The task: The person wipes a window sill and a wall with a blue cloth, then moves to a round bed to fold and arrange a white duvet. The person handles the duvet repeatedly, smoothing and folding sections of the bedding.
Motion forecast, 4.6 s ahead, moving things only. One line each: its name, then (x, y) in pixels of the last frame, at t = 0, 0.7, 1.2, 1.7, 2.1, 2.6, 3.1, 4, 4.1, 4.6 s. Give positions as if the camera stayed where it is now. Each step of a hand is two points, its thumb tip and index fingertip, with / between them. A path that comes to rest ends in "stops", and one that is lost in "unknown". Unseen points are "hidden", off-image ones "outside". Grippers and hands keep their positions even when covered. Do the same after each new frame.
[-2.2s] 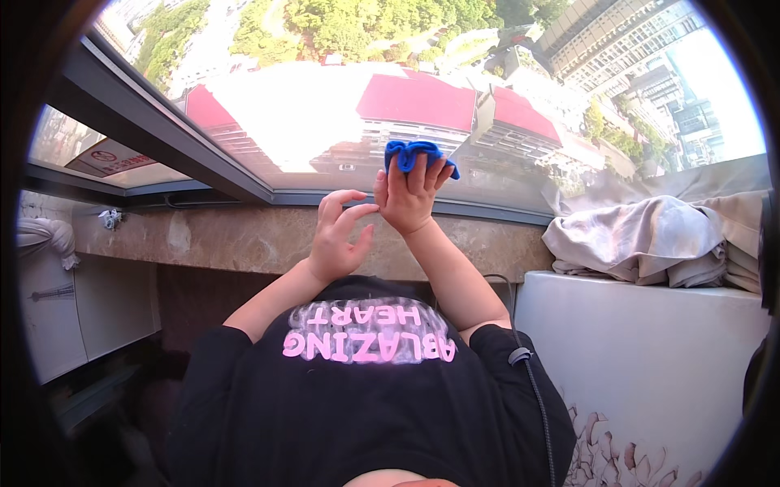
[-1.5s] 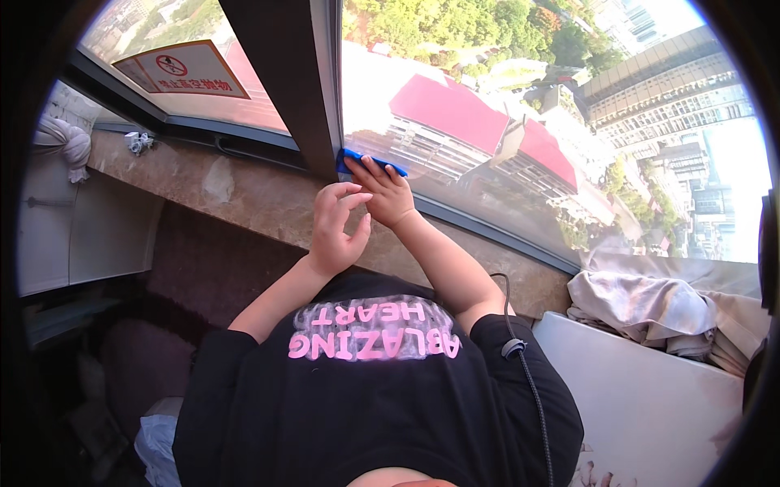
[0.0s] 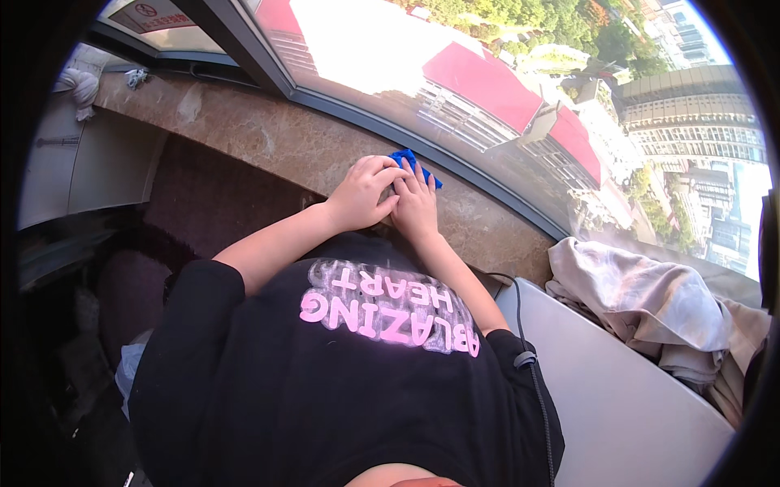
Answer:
blue cleaning cloth: (413, 166) (306, 153) (323, 130) (304, 128) (364, 160) (483, 210) (461, 232) (384, 188) (386, 191) (418, 282)
left hand: (393, 198)/(403, 175) (309, 188)/(304, 159) (263, 174)/(260, 145) (268, 162)/(273, 133) (310, 179)/(319, 145) (409, 219)/(430, 180) (417, 239)/(439, 193) (339, 206)/(366, 182) (346, 198)/(367, 174) (415, 254)/(423, 259)
right hand: (394, 192)/(395, 172) (305, 193)/(292, 169) (296, 154)/(316, 123) (284, 152)/(294, 124) (334, 177)/(354, 151) (456, 212)/(476, 197) (426, 236)/(453, 220) (374, 201)/(381, 183) (386, 201)/(395, 184) (437, 310)/(436, 302)

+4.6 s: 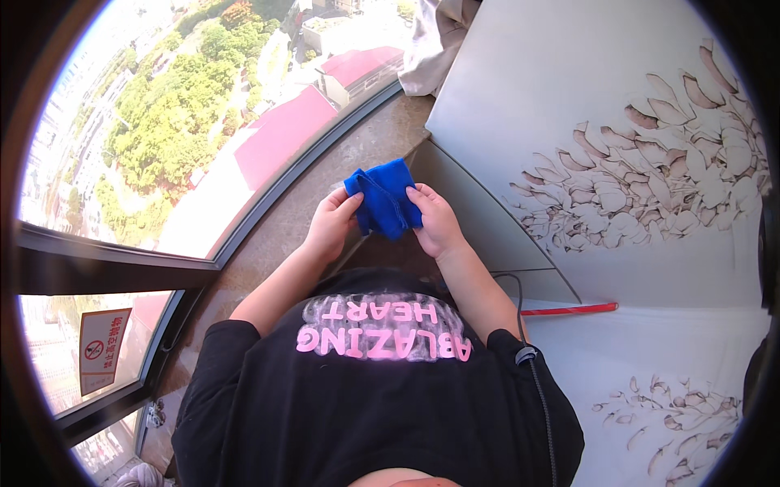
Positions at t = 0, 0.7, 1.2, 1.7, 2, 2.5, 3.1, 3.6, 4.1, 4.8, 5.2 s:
blue cleaning cloth: (384, 198) (544, 170) (593, 176) (550, 101) (579, 110) (479, 96) (458, 117) (608, 108) (591, 150) (648, 212) (627, 251)
left hand: (360, 195)/(367, 191) (518, 158)/(516, 153) (564, 175)/(567, 170) (498, 121)/(506, 119) (476, 101)/(481, 100) (449, 94)/(454, 91) (448, 100)/(453, 95) (483, 123)/(490, 121) (535, 162)/(544, 161) (594, 219)/(608, 219) (605, 255)/(620, 256)
right hand: (410, 188)/(404, 187) (570, 183)/(576, 177) (596, 188)/(621, 176) (513, 106)/(529, 80) (555, 108)/(565, 88) (458, 105)/(455, 83) (437, 127)/(433, 109) (572, 104)/(587, 80) (565, 145)/(572, 120) (627, 202)/(645, 188) (612, 237)/(631, 232)

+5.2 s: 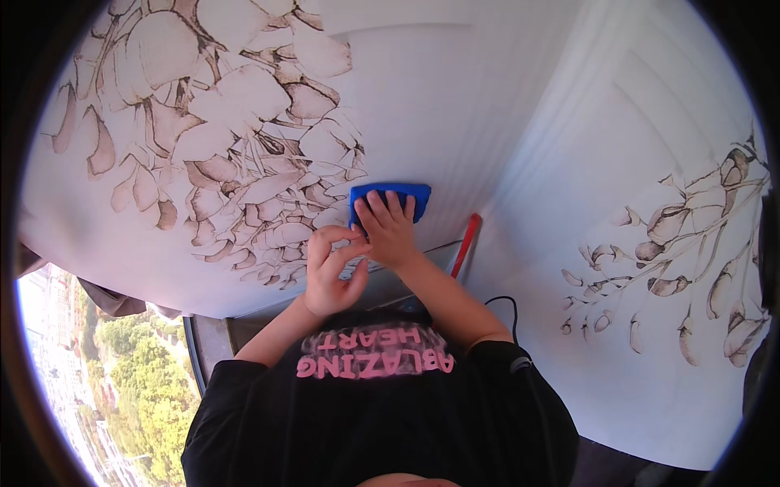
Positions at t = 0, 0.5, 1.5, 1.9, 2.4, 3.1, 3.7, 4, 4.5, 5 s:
blue cleaning cloth: (390, 201) (417, 213) (436, 209) (410, 251) (375, 237) (276, 269) (180, 266) (241, 298) (226, 238) (298, 312)
left hand: (360, 262)/(365, 248) (378, 264)/(386, 251) (366, 277)/(374, 270) (342, 290)/(348, 284) (306, 308)/(308, 302) (253, 324)/(251, 320) (210, 339)/(204, 336) (206, 344)/(203, 341) (232, 332)/(228, 327) (303, 335)/(301, 316)
right hand: (363, 216)/(365, 191) (395, 221)/(418, 196) (409, 222)/(439, 203) (418, 246)/(431, 247) (353, 246)/(381, 226) (274, 290)/(253, 280) (180, 288)/(164, 282) (243, 319)/(230, 310) (230, 263)/(206, 254) (312, 329)/(298, 298)

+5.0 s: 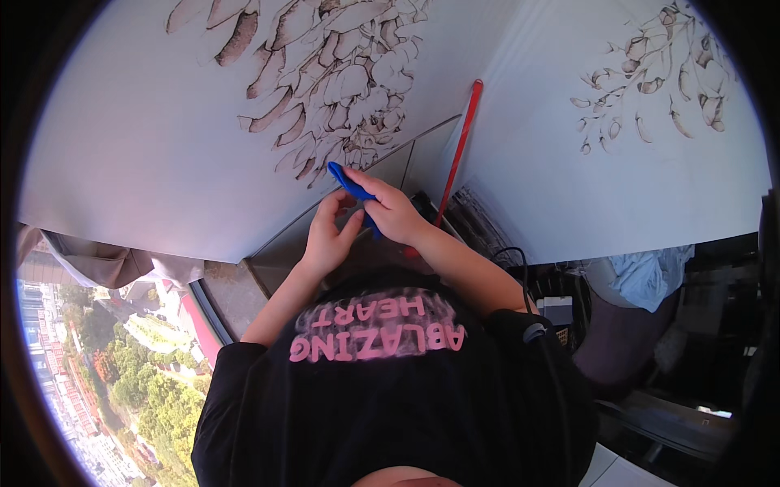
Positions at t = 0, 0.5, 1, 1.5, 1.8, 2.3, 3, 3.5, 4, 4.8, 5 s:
blue cleaning cloth: (351, 186) (451, 239) (494, 294) (505, 308) (543, 315) (571, 322) (642, 235) (657, 235) (671, 230) (645, 237) (622, 241)
left hand: (359, 214)/(351, 195) (447, 240)/(446, 240) (494, 294)/(492, 291) (505, 306)/(503, 303) (542, 313)/(541, 311) (573, 319)/(578, 314) (600, 246)/(607, 242) (622, 247)/(631, 246) (629, 250)/(640, 248) (622, 253)/(636, 239) (623, 258)/(638, 248)
right hand: (370, 202)/(349, 170) (452, 251)/(444, 221) (497, 303)/(498, 273) (514, 311)/(509, 291) (555, 316)/(548, 298) (579, 322)/(576, 308) (622, 232)/(636, 223) (640, 228)/(668, 235) (663, 225)/(691, 237) (639, 236)/(657, 226) (619, 243)/(629, 230)

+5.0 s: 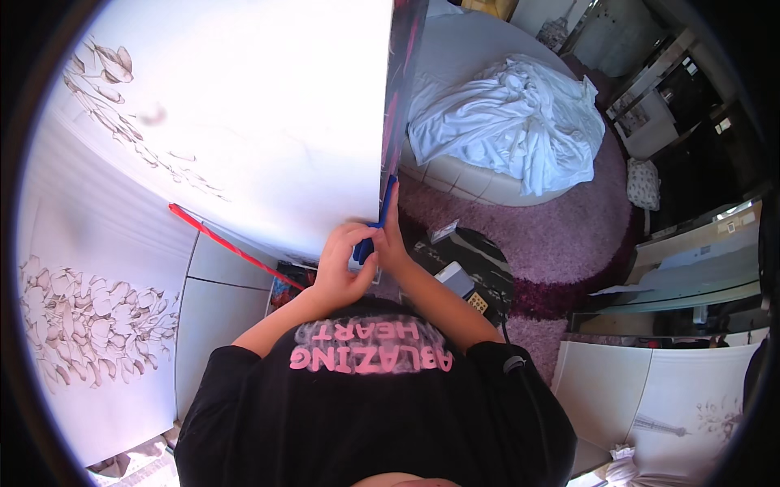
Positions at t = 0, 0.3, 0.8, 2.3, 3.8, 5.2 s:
blue cleaning cloth: (383, 214) (362, 186) (371, 205) (325, 155) (276, 203) (262, 217)
left hand: (371, 253)/(373, 230) (353, 254)/(338, 217) (360, 267)/(344, 224) (353, 195)/(342, 152) (306, 219)/(279, 193) (286, 226)/(247, 211)
right hand: (371, 227)/(393, 186) (337, 203)/(379, 160) (343, 237)/(347, 201) (338, 253)/(317, 238) (312, 251)/(293, 231) (283, 248)/(259, 232)

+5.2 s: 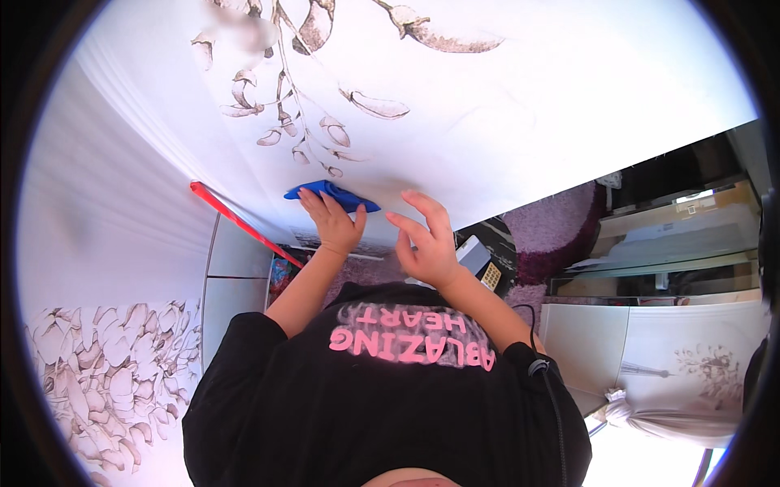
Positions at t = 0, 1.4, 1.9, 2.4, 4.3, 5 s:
blue cleaning cloth: (331, 195) (438, 224) (460, 275) (518, 321) (589, 256) (578, 242)
left hand: (359, 206)/(317, 188) (437, 230)/(449, 220) (458, 281)/(460, 259) (517, 337)/(515, 315) (591, 258)/(589, 258) (583, 241)/(581, 243)
right hand: (409, 231)/(394, 215) (492, 250)/(492, 238) (457, 286)/(458, 273) (523, 323)/(519, 317) (594, 259)/(591, 250) (583, 249)/(575, 237)

